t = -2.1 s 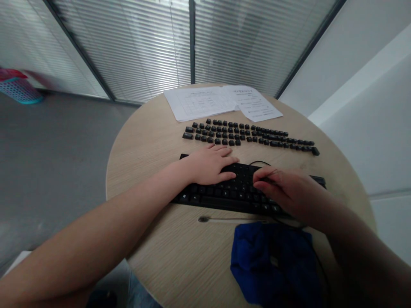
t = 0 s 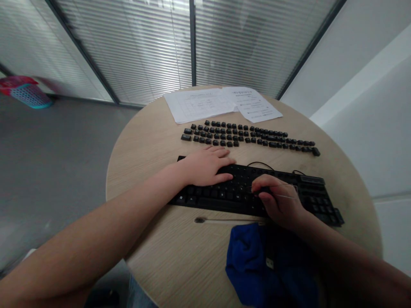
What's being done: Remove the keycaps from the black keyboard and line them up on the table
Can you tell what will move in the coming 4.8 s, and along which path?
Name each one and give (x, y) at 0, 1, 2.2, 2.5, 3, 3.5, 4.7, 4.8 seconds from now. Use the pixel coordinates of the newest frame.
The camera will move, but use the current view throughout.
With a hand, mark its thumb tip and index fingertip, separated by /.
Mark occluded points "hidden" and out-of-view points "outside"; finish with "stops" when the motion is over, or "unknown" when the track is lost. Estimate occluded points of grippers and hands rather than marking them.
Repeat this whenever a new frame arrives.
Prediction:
keycap puller with black handle: (265, 191) (266, 188) (276, 179) (281, 174) (289, 165) (297, 157) (275, 181) (273, 182)
black keycap: (254, 196) (240, 179) (245, 168) (247, 142) (240, 144) stops
right hand: (256, 192)/(254, 193) (275, 199)/(265, 199) (252, 169)/(248, 165) (248, 146)/(246, 144) (240, 146)/(238, 144) (311, 134)/(280, 147) (265, 182)/(263, 188) (263, 184)/(261, 189)

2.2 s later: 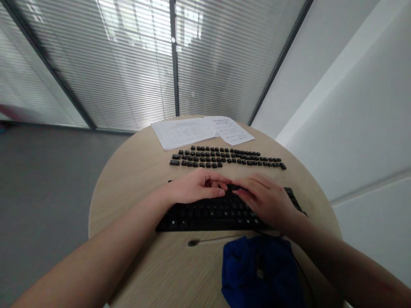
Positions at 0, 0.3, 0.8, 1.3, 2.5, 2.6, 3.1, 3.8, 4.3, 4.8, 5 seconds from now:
keycap puller with black handle: (256, 193) (259, 189) (264, 181) (268, 174) (256, 195) (255, 197) (251, 206) (249, 218) (255, 204) stops
black keycap: (231, 187) (231, 164) (225, 166) stops
left hand: (223, 194)/(233, 187) (203, 167)/(207, 165) (202, 172)/(206, 168) (204, 176)/(207, 177) (210, 197)/(200, 196) (210, 200)/(200, 196) (208, 204)/(200, 198) (207, 206)/(197, 200) (208, 206)/(199, 201) stops
right hand: (237, 187)/(233, 184) (232, 167)/(230, 166) (225, 167)/(223, 165) (273, 157)/(255, 167) (248, 198)/(248, 204) (247, 199)/(246, 204) (243, 207)/(244, 212) (239, 222)/(242, 225) (249, 204)/(249, 208) (244, 206)/(245, 209) (245, 205)/(245, 208)

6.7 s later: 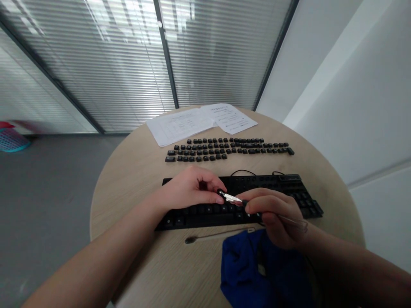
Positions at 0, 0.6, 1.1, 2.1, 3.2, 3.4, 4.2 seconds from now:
keycap puller with black handle: (252, 206) (271, 195) (244, 201) hidden (265, 183) (270, 184) (260, 190)
black keycap: (221, 193) (215, 172) (226, 193) (230, 156) stops
left hand: (225, 203)/(227, 195) (216, 178)/(221, 168) (228, 198)/(217, 193) (203, 173)/(202, 176) (225, 189)/(234, 182) (231, 195)/(241, 184) (230, 196)/(241, 186)
right hand: (261, 216)/(245, 216) (265, 190)/(251, 190) (232, 195)/(226, 190) (231, 158)/(231, 156) (265, 183)/(260, 184) (264, 185)/(258, 189) (248, 194)/(252, 198)

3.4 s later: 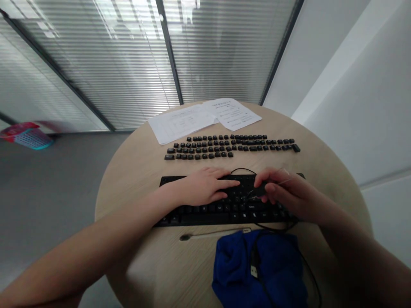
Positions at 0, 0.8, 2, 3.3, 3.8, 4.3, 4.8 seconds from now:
keycap puller with black handle: (265, 186) (255, 192) (252, 195) (254, 187) (252, 196) (250, 203) (254, 193)
right hand: (259, 187)/(254, 190) (242, 195)/(247, 200) (242, 197)/(244, 199) (245, 192)/(246, 194) (241, 202)/(243, 203) (240, 205)/(242, 206) (248, 195)/(250, 195)

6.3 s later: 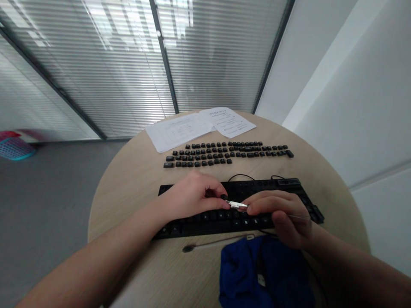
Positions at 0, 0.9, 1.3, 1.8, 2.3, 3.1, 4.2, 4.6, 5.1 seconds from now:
keycap puller with black handle: (258, 210) (250, 213) hidden hidden hidden (273, 193) (262, 198) (259, 204) (264, 203)
black keycap: (224, 199) (231, 201) (244, 162) (235, 160) stops
left hand: (229, 207)/(227, 203) (234, 211)/(238, 185) (219, 189)/(218, 180) (217, 199)/(212, 194) (215, 196)/(210, 196) (222, 204)/(237, 203) (221, 207)/(239, 209) (223, 208)/(238, 209) (225, 208)/(239, 210)
right hand: (273, 218)/(248, 216) (237, 207)/(228, 199) (244, 167)/(242, 162) (238, 162)/(234, 160) (251, 148)/(246, 152) (270, 190)/(263, 197) (252, 197)/(253, 204) (251, 205)/(249, 209) (255, 206)/(255, 207)

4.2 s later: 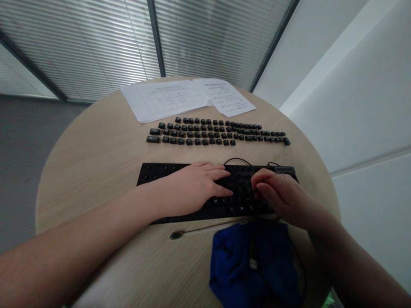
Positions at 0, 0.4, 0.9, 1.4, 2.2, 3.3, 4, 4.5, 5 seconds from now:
keycap puller with black handle: (263, 186) (258, 191) (264, 191) (266, 192) (270, 196) (299, 176) (252, 168) hidden hidden
black keycap: hidden hidden (247, 196) (243, 190) (233, 176) (219, 150) (227, 160) (245, 137) (237, 143)
left hand: (214, 192)/(232, 195) (216, 193)/(232, 195) (218, 194)/(232, 196) (224, 186)/(237, 182) (236, 186)/(233, 178) (226, 158)/(222, 151) (234, 168)/(235, 162) (213, 182)/(221, 177) (209, 189)/(219, 182)
right hand: (253, 184)/(251, 192) (249, 193)/(246, 196) (255, 194)/(253, 194) unknown

